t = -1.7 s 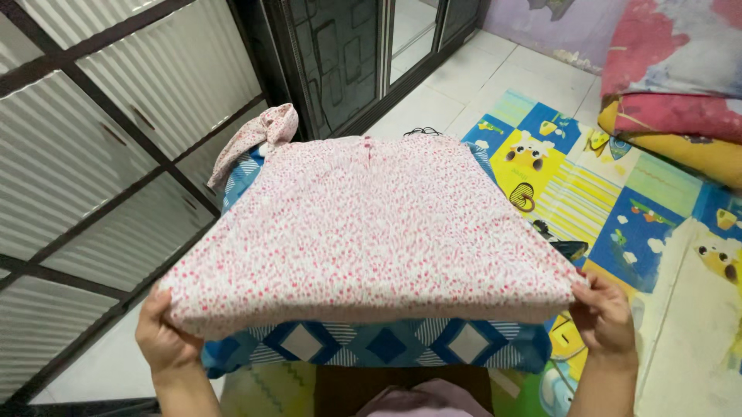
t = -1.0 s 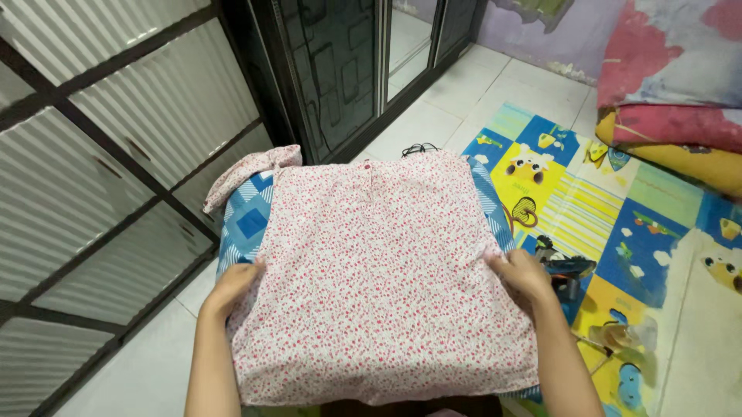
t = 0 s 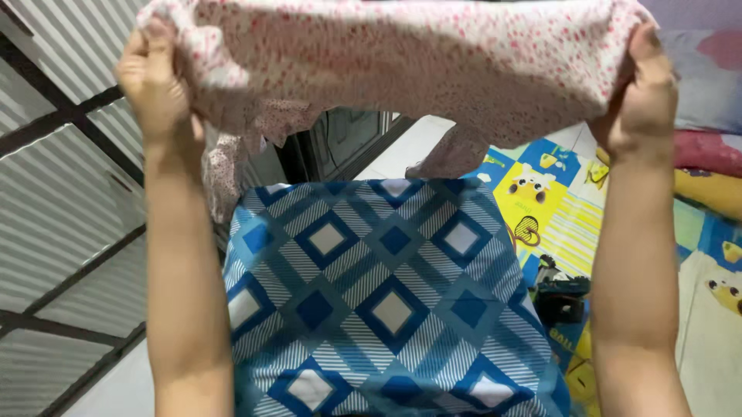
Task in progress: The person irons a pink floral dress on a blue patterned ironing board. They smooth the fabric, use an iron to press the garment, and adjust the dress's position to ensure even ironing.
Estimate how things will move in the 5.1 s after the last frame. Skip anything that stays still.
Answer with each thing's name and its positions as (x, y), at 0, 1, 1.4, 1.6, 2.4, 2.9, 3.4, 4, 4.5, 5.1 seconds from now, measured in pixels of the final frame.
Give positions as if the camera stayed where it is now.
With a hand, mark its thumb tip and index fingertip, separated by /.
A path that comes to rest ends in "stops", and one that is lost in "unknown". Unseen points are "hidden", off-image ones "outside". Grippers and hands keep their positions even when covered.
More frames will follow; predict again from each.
pink floral dress: (388, 70) (380, 308) (382, 292) (387, 290) (380, 293) (379, 286) (380, 288) (381, 289) (381, 287) (378, 280)
left hand: (152, 22)/(177, 51) (295, 213)/(295, 207) (310, 219)/(296, 219) (299, 220)/(286, 219) (445, 210)/(439, 208) (444, 200)/(429, 211) (432, 232)/(432, 227) (433, 207)/(432, 204) (442, 205)/(435, 207) (443, 202)/(429, 203)
right hand: (655, 31)/(611, 4) (485, 188)/(493, 188) (511, 172)/(508, 161) (570, 198)/(570, 189) (491, 229)/(495, 229) (474, 248)/(480, 247) (438, 285)/(453, 259) stops

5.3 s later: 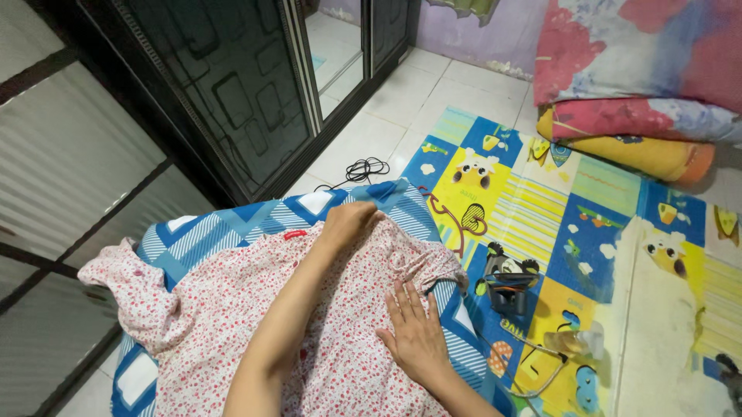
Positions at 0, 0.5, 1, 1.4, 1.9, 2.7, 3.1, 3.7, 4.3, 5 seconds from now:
pink floral dress: (311, 330) (319, 325) (315, 326) (315, 331) (317, 333) (318, 337) (321, 335) (319, 336) (314, 351) (317, 343)
clothes iron: (510, 290) (510, 290) (508, 285) (521, 289) (413, 347) (376, 319) (365, 292) (359, 278) (349, 268) (337, 260)
left hand: (382, 216)/(369, 217) (379, 215)/(363, 218) (371, 208)/(357, 215) (349, 216)/(341, 221) (347, 229)/(337, 225) (338, 217)/(327, 224) (333, 227)/(321, 226) (316, 223)/(307, 226) (295, 247)/(291, 248) (235, 250)/(229, 254)
right hand: (377, 331)/(390, 293) (410, 324)/(443, 292) (498, 291)/(514, 290) (527, 281)/(544, 281) (409, 329)/(432, 315) (375, 289)/(397, 282) (363, 260)/(386, 257) (358, 242)/(379, 237) (348, 231)/(369, 225) (335, 227)/(356, 220)

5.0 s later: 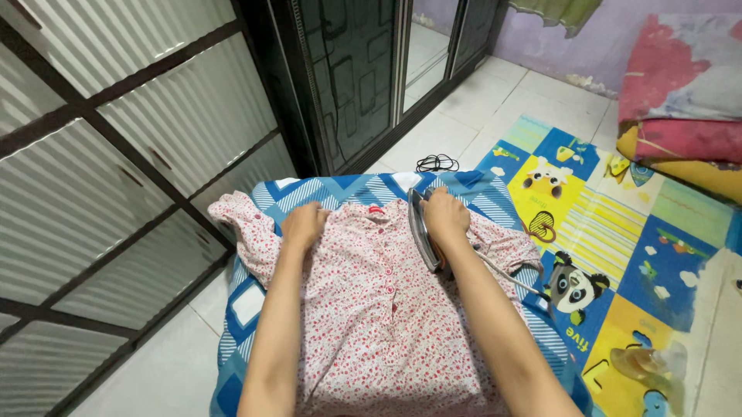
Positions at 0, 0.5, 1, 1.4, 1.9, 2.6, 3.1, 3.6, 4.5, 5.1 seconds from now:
pink floral dress: (388, 307) (384, 309) (387, 303) (389, 303) (392, 310) (392, 308) (398, 317) (397, 315) (403, 314) (392, 309)
clothes iron: (427, 229) (426, 234) (432, 261) (426, 221) (428, 276) (421, 267) (444, 293) (425, 282) (432, 280) (453, 300)
left hand: (329, 212)/(321, 215) (315, 223)/(307, 230) (323, 219)/(311, 225) (318, 217)/(308, 221) (320, 217)/(305, 213) (402, 331)/(392, 335) (403, 343)/(396, 346) (405, 345)/(398, 347) (395, 297)/(386, 295) (376, 255)/(375, 263)
right hand: (422, 203)/(441, 200) (421, 205)/(441, 202) (428, 236)/(450, 232) (422, 195)/(442, 192) (414, 258)/(435, 248) (398, 250)/(418, 237) (423, 275)/(442, 264) (404, 261)/(423, 252) (424, 259)/(444, 252) (441, 286)/(461, 277)

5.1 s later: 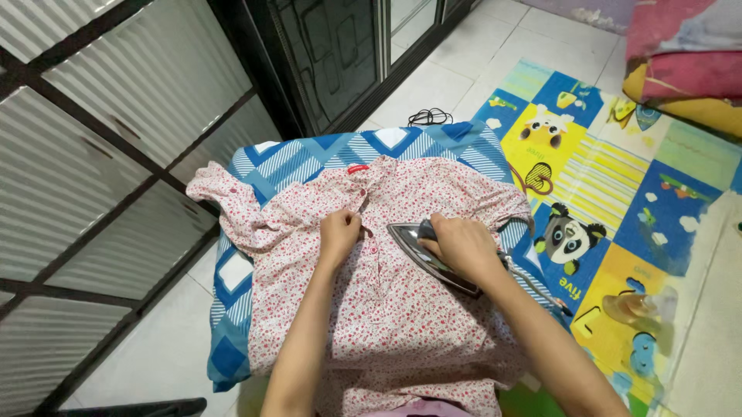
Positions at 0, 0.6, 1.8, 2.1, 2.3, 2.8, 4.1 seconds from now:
clothes iron: (432, 255) (400, 230) (459, 284) (433, 277) (442, 284) (427, 281) (457, 279)
left hand: (357, 214)/(358, 222) (351, 219)/(352, 224) (400, 304)/(379, 305) (393, 309)/(383, 304) (385, 307)/(379, 312) (395, 327)/(385, 321) (392, 287)/(376, 290)
right hand: (419, 241)/(440, 231) (380, 218)/(398, 203) (448, 279)/(467, 263) (420, 271)/(437, 254) (432, 281)/(450, 262) (411, 286)/(423, 265) (446, 264)/(471, 254)

